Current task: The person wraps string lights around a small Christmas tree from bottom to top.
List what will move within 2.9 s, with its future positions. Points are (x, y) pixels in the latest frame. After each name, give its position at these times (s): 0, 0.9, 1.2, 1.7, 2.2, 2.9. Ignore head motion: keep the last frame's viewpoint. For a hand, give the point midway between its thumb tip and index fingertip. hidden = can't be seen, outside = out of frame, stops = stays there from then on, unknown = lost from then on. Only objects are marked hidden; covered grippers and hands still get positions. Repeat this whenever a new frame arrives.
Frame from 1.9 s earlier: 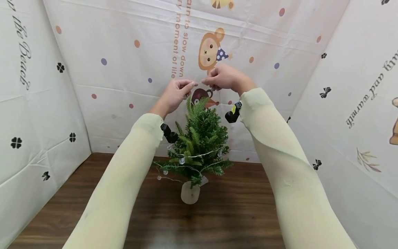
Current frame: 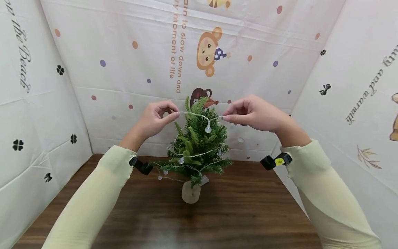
left hand: (179, 114) (194, 126) (196, 125) (186, 107) (186, 94) (203, 101)
right hand: (227, 120) (251, 126) (248, 115) (233, 103) (217, 98) (211, 98)

